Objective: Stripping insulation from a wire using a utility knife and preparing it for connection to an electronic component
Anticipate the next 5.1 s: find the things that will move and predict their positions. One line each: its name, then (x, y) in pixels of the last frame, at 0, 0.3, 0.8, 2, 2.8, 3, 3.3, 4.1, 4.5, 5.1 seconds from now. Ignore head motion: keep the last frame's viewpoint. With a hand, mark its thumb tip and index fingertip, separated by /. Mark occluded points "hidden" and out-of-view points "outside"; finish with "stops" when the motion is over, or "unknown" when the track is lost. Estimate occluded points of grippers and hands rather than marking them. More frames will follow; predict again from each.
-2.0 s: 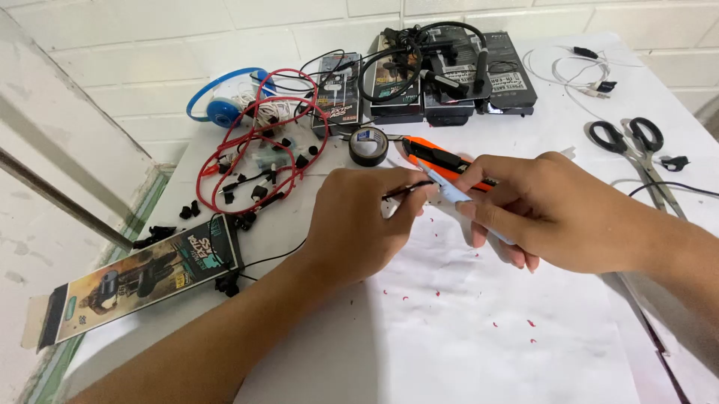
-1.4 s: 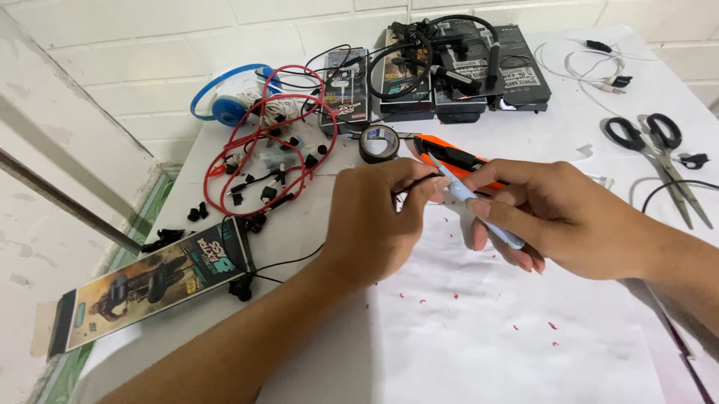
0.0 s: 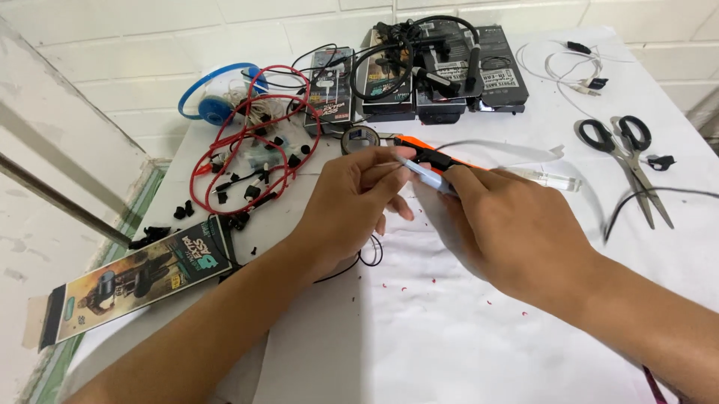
light blue utility knife: (433, 181) (432, 178) (429, 189) (437, 198) (452, 188) (456, 196) (464, 183) (461, 184) (463, 182) (462, 189)
black earphone cable: (421, 157) (420, 153) (417, 165) (410, 169) (408, 174) (411, 169) (406, 171) (400, 167) (399, 171) (408, 172)
left hand: (405, 173)/(417, 160) (404, 171)/(416, 168) (400, 176)/(414, 178) (404, 189)/(409, 187) (400, 185)/(408, 184) (400, 187)/(413, 190) (398, 179)/(405, 178) (399, 178)/(401, 166) (401, 184)/(403, 174) (398, 179)/(401, 175)
right hand: (431, 198)/(456, 195) (429, 202)/(457, 203) (434, 202)/(435, 209) (426, 211)/(414, 186) (449, 197)/(422, 172) (436, 208)/(417, 182) (462, 188)/(448, 170) (459, 190)/(444, 175) (463, 190)/(452, 174) (452, 193)/(436, 180)

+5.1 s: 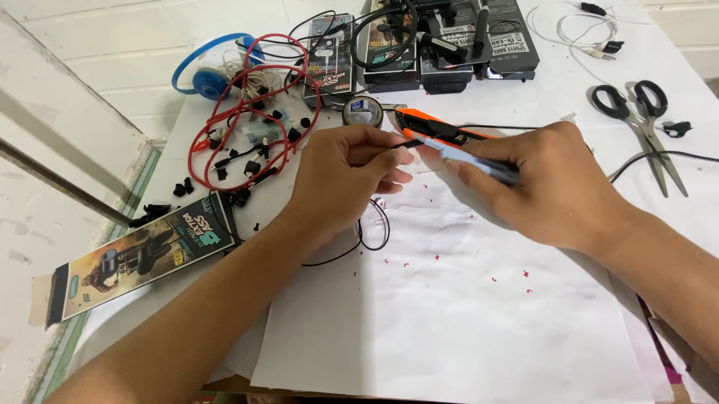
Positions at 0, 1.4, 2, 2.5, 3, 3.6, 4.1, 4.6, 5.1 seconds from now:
light blue utility knife: (470, 160) (456, 171) (452, 148) (452, 150) (457, 148) (456, 150) (456, 147) (456, 141) (449, 151)
black earphone cable: (412, 144) (426, 149) (402, 134) (406, 141) (409, 144) (407, 144) (406, 139) stops
left hand: (402, 152)/(405, 147) (408, 150)/(419, 134) (401, 142)/(407, 151) (405, 148)/(422, 147) (409, 151)/(415, 153) (405, 149)/(412, 158) (402, 147)/(407, 152) (402, 147)/(406, 161) (404, 142)/(413, 163)
right hand: (459, 164)/(442, 152) (452, 178)/(425, 139) (465, 148)/(477, 190) (462, 149)/(460, 180) (460, 143)/(472, 181) (463, 150)/(472, 181) (462, 147)/(462, 174) (462, 142)/(465, 171) (458, 150)/(459, 178)

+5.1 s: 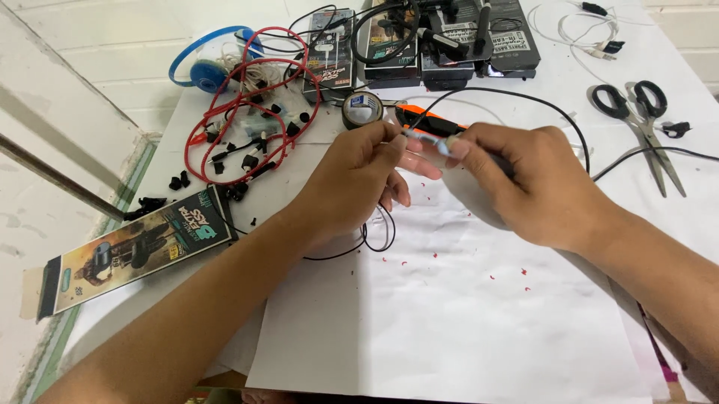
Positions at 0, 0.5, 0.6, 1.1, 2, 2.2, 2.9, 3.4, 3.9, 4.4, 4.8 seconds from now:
light blue utility knife: (449, 147) (455, 141) (456, 140) (457, 138) (455, 153) (456, 155) (456, 159) (461, 151) (454, 164) stops
black earphone cable: (404, 134) (407, 131) (408, 131) (408, 132) (410, 140) (413, 145) (416, 147) (423, 143) (415, 151) (423, 146) (421, 149)
left hand: (404, 137)/(413, 158) (406, 145)/(404, 160) (405, 147)/(403, 161) (406, 149)/(406, 164) (402, 152)/(411, 176) (408, 149)/(423, 176) (412, 151)/(426, 177) (419, 152)/(421, 178) (416, 157)/(426, 177) (416, 155)/(425, 170) (416, 154)/(420, 166)
right hand: (459, 146)/(459, 174) (463, 139)/(466, 170) (462, 141)/(464, 171) (461, 139)/(457, 169) (448, 164)/(429, 140) (444, 166)/(432, 146) (441, 171)/(430, 143) (444, 163)/(438, 141) (440, 176)/(427, 154) (444, 165)/(443, 156) (445, 170)/(433, 161)

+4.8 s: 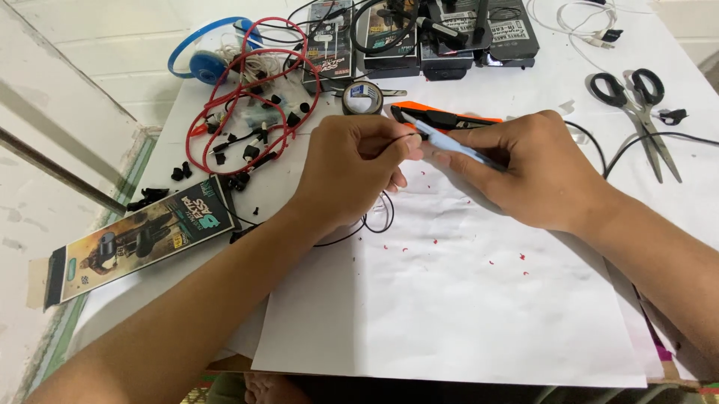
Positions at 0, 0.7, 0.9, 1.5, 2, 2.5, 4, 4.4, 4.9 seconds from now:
light blue utility knife: (455, 146) (479, 145) (478, 145) (465, 149) (469, 144) (470, 140) (451, 137) (446, 151) (445, 153)
black earphone cable: (420, 136) (425, 142) (425, 140) (424, 145) (426, 139) (428, 152) (434, 136) (430, 157) (430, 158)
left hand: (416, 141)/(420, 153) (422, 145)/(423, 141) (420, 142)/(418, 142) (412, 149)/(410, 145) (413, 143)/(409, 141) (411, 158)/(414, 161) (413, 127)/(417, 134) (413, 152)/(407, 150) (406, 156)/(408, 155)
right hand: (444, 156)/(433, 149) (454, 139)/(441, 153) (454, 143)/(446, 156) (442, 146)/(452, 172) (444, 140)/(454, 163) (443, 139)/(453, 158) (460, 131)/(458, 167) (455, 148)/(460, 190) (453, 152)/(455, 189)

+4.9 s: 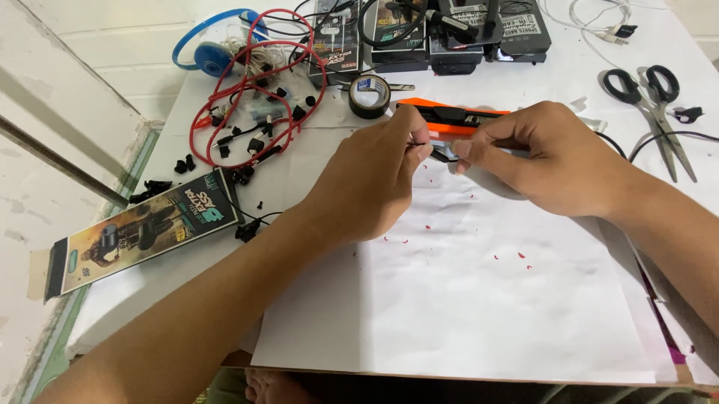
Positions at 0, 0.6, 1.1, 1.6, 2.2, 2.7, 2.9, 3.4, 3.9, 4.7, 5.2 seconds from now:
light blue utility knife: (454, 150) (454, 143) (459, 143) (453, 151) (454, 150) (453, 151) (452, 148) (454, 142) (458, 133) (462, 133) (457, 137)
black earphone cable: (438, 155) (440, 145) (433, 145) (444, 156) (444, 157) (440, 155) (439, 151) (436, 145) (429, 129) (433, 140) (423, 120)
left hand: (413, 152)/(416, 151) (418, 134)/(419, 140) (413, 132)/(415, 139) (431, 144)/(432, 148) (429, 143)/(429, 150) (432, 141)/(432, 148) (422, 135)/(422, 144) (415, 135)/(413, 145) (420, 114)/(408, 118) (423, 123)/(427, 112) (418, 115)/(424, 111)
right hand: (462, 149)/(463, 187) (469, 140)/(465, 178) (468, 138)/(465, 172) (474, 149)/(463, 187) (473, 152)/(467, 189) (470, 150)/(462, 187) (467, 148)/(462, 184) (476, 145)/(470, 184) (469, 133)/(475, 170) (466, 129)/(462, 166) (465, 134)/(466, 171)

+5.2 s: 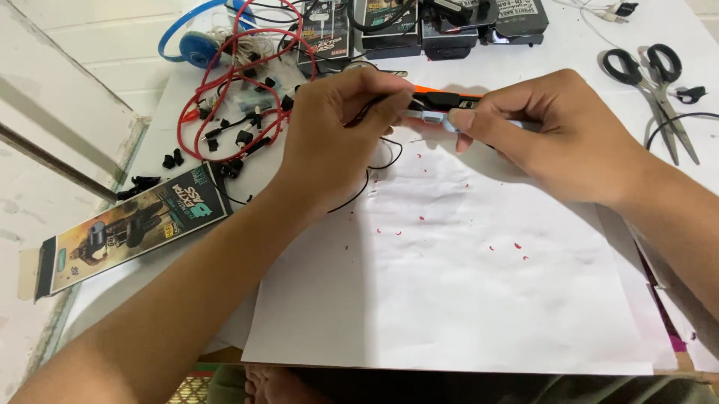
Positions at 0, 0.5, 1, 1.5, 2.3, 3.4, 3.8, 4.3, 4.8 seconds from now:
light blue utility knife: (449, 120) (476, 124) (458, 113) (467, 109) (460, 114) (466, 107) (464, 103) (469, 111) (473, 106)
black earphone cable: (413, 103) (415, 114) (413, 99) (412, 91) (415, 95) (432, 115) (425, 111) (420, 85) (412, 87)
left hand: (408, 98)/(415, 94) (419, 108)/(423, 104) (400, 95)/(410, 68) (395, 94)/(374, 56) (401, 101)/(382, 65) (427, 134)/(426, 105) (421, 128)/(424, 117) (416, 109)/(425, 115) (412, 105)/(420, 109)
right hand: (457, 117)/(459, 156) (452, 121)/(463, 155) (452, 118)/(463, 141) (457, 106)/(457, 138) (449, 112)/(463, 151) (457, 103)/(462, 141) (462, 101)/(445, 129) (454, 109)/(436, 118) (462, 102)/(446, 116)

